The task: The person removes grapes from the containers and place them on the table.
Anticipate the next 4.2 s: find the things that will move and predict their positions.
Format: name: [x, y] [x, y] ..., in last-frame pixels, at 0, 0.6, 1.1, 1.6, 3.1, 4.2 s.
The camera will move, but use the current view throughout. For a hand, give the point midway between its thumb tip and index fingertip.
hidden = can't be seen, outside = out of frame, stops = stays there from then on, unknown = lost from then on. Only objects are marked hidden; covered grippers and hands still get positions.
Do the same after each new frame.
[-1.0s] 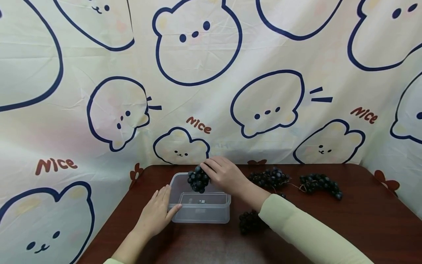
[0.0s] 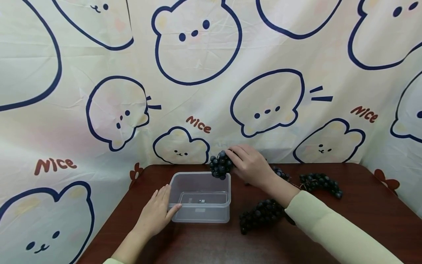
bunch of dark grapes: [221, 165] [244, 163] [264, 165] [282, 168] [314, 197] [322, 222]
right hand: [224, 157] [248, 157] [268, 158] [289, 161] [320, 192] [322, 212]

